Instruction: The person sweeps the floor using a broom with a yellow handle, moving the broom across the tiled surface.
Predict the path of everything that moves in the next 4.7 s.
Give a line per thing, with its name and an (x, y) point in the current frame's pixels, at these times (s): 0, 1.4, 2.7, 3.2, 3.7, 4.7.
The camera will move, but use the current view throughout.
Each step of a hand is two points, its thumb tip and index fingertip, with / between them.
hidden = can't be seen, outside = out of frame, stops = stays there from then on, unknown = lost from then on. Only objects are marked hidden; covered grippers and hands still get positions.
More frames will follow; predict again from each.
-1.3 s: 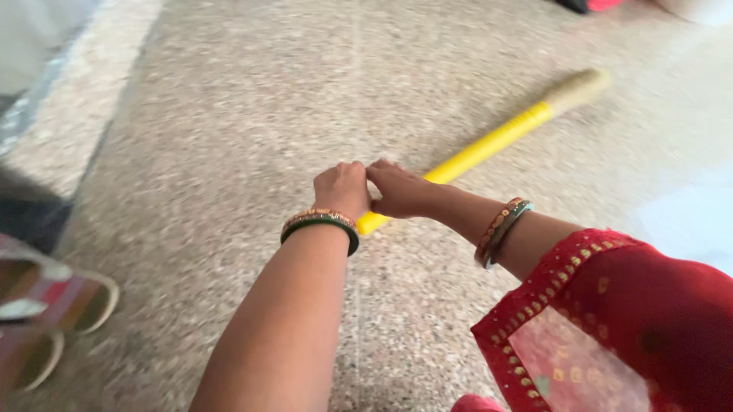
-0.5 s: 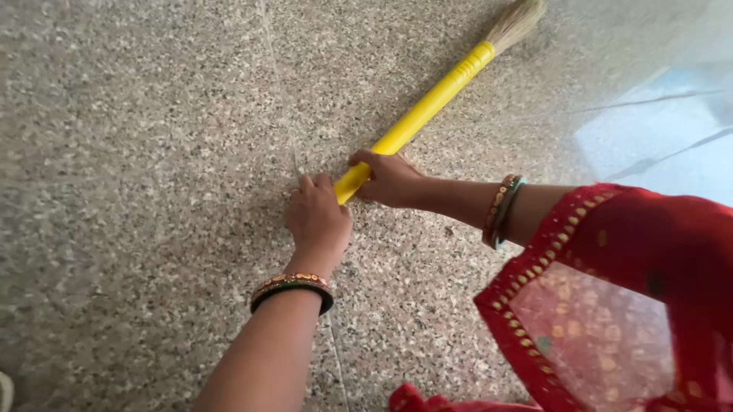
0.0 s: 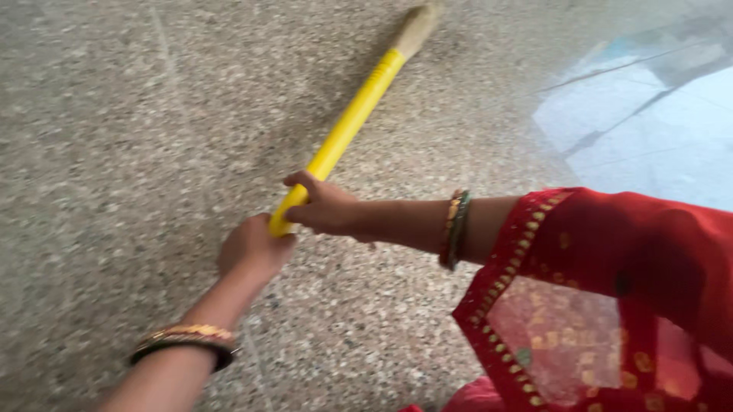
grass broom with yellow handle: (359, 110) (223, 25) (126, 71) (196, 104) (290, 72) (65, 71)
left hand: (289, 236)/(275, 233) (287, 176)/(277, 186) (277, 172)/(284, 186) (317, 190)/(320, 199) (315, 140)/(296, 158) (141, 132)/(103, 134)
right hand: (288, 216)/(288, 182) (224, 157)/(234, 144) (198, 182)/(205, 170) (250, 185)/(258, 174) (278, 142)/(293, 147) (168, 139)/(169, 185)

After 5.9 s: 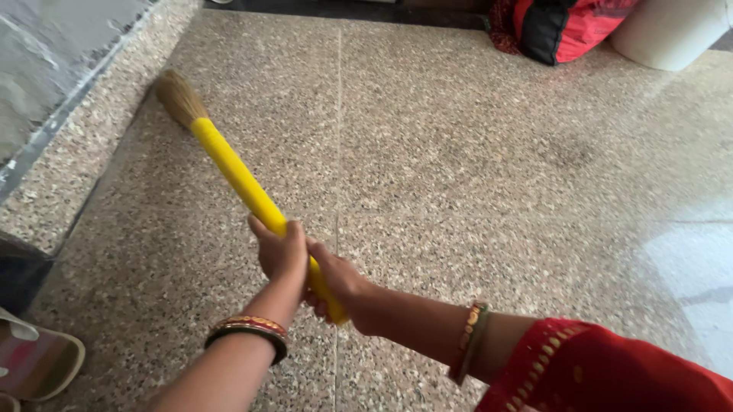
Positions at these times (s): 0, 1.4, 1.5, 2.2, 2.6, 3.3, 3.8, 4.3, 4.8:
grass broom with yellow handle: (237, 174) (375, 166) (376, 158) (238, 116) (321, 100) (497, 183) (527, 255) (463, 243) (530, 271)
left hand: (293, 226)/(247, 215) (395, 229)/(378, 208) (393, 225)/(378, 203) (289, 167)/(276, 163) (340, 152)/(311, 127) (463, 268)/(457, 210) (457, 360)/(466, 291) (426, 383)/(411, 308) (440, 374)/(455, 314)
right hand: (313, 242)/(303, 292) (396, 265)/(384, 289) (393, 258)/(383, 282) (292, 184)/(291, 201) (344, 165)/(336, 182) (450, 281)/(438, 281) (491, 268)/(473, 283) (417, 269)/(415, 279) (474, 277)/(472, 290)

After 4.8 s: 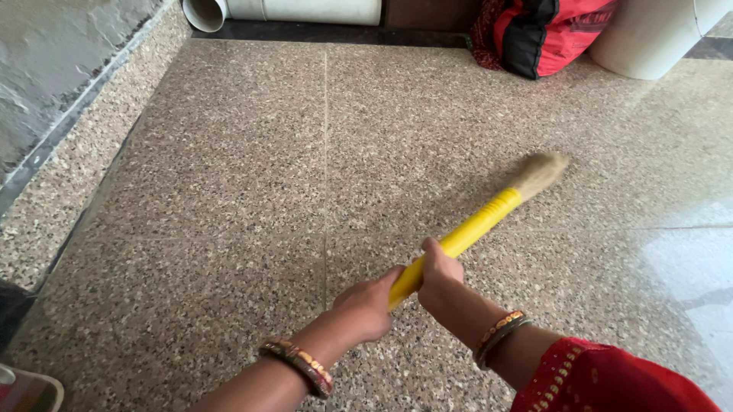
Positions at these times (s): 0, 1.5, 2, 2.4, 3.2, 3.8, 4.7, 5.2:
grass broom with yellow handle: (472, 230) (469, 206) (437, 244) (486, 268) (434, 242) (503, 249) (477, 220) (581, 322)
left hand: (382, 317)/(400, 267) (376, 289)/(366, 256) (381, 341)/(379, 282) (410, 355)/(414, 303) (426, 338)/(402, 304) (452, 349)/(443, 310) (451, 281)/(447, 253) (502, 382)/(518, 333)
right hand: (427, 242)/(428, 256) (407, 220)/(407, 226) (388, 270)/(397, 280) (427, 283)/(434, 291) (410, 292)/(417, 293) (447, 299)/(457, 304) (449, 247)/(457, 253) (525, 331)/(514, 338)

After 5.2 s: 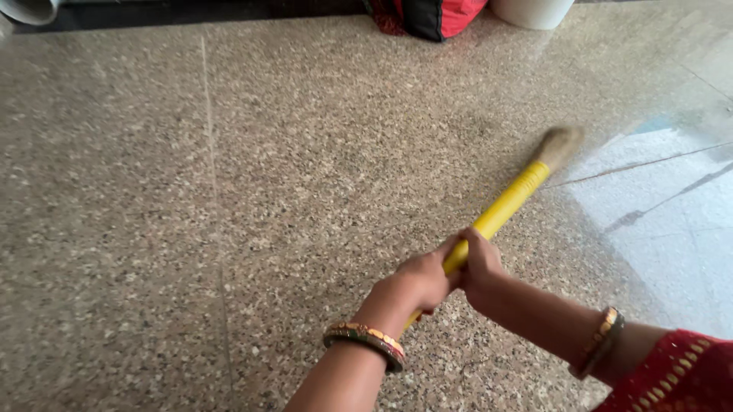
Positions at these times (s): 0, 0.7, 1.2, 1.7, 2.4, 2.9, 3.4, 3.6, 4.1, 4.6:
grass broom with yellow handle: (505, 206) (420, 175) (515, 235) (484, 224) (545, 250) (427, 235) (496, 263) (544, 278) (489, 228) (432, 296)
left hand: (458, 273)/(461, 230) (391, 246)/(381, 223) (475, 294)/(475, 269) (456, 275)/(463, 281) (531, 261)/(499, 254) (484, 269)/(461, 281) (527, 308)/(489, 303) (562, 333)/(525, 318) (544, 287)/(509, 289) (497, 342)/(471, 354)
right hand: (464, 231)/(457, 241) (385, 211)/(389, 223) (474, 260)/(475, 274) (450, 257)/(451, 264) (543, 332)/(551, 333) (521, 337)/(541, 328) (532, 379)/(538, 378) (529, 391)/(538, 403) (537, 370)/(554, 371) outside

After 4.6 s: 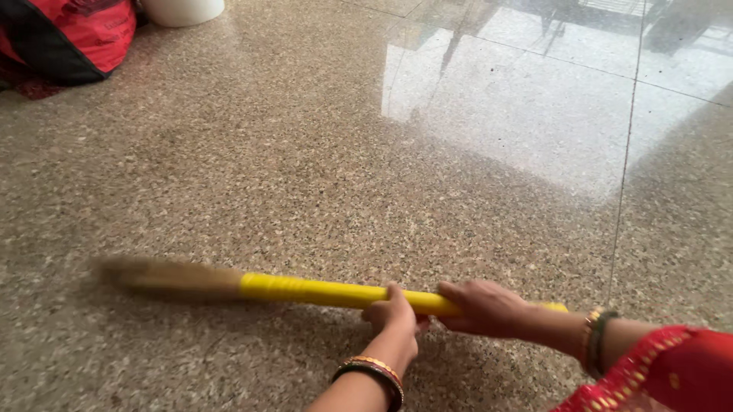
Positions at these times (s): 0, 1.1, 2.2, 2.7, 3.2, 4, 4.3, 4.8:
grass broom with yellow handle: (321, 293) (185, 248) (289, 201) (280, 157) (87, 280) (224, 199) (269, 179) (100, 232)
left hand: (391, 282)/(384, 305) (258, 230)/(252, 256) (326, 220)/(299, 225) (321, 178)/(311, 193) (168, 262)/(166, 287) (271, 227)/(246, 236) (304, 212)/(285, 216) (185, 238)/(174, 259)
right hand: (441, 319)/(446, 308) (355, 268)/(361, 246) (354, 317)/(367, 320) (330, 249)/(342, 257) (251, 291)/(268, 283) (300, 300)/(313, 314) (308, 288)/(318, 301) (257, 291)/(267, 261)

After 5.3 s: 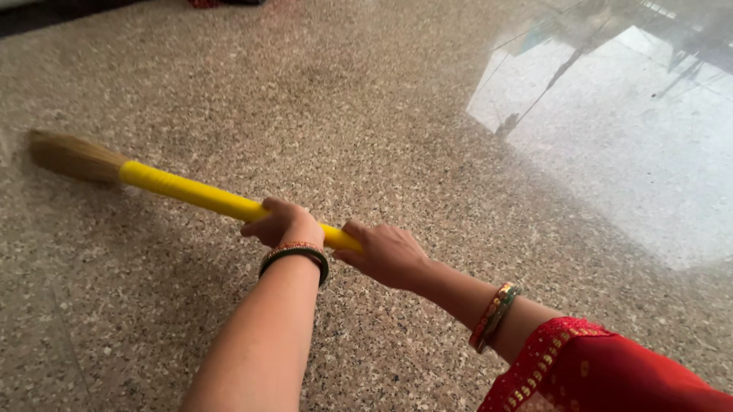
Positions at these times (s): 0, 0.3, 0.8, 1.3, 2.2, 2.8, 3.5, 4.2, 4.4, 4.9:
grass broom with yellow handle: (195, 193) (211, 161) (327, 115) (445, 160) (426, 121) (478, 200) (426, 181) (519, 199) (533, 194) (387, 211)
left hand: (268, 204)/(250, 225) (285, 182)/(259, 196) (365, 181)/(322, 149) (439, 238)/(417, 184) (474, 212)/(429, 184) (476, 284)/(454, 253) (470, 261)/(441, 242) (518, 266)/(498, 241) (541, 264)/(520, 237) (468, 269)/(446, 255)
right hand: (334, 257)/(349, 245) (336, 238)/(351, 229) (355, 215)/(352, 240) (413, 260)/(396, 280) (462, 202)/(443, 219) (483, 282)/(459, 295) (460, 262)/(449, 275) (513, 261)/(496, 282) (530, 258)/(516, 275) (474, 279)/(464, 269)

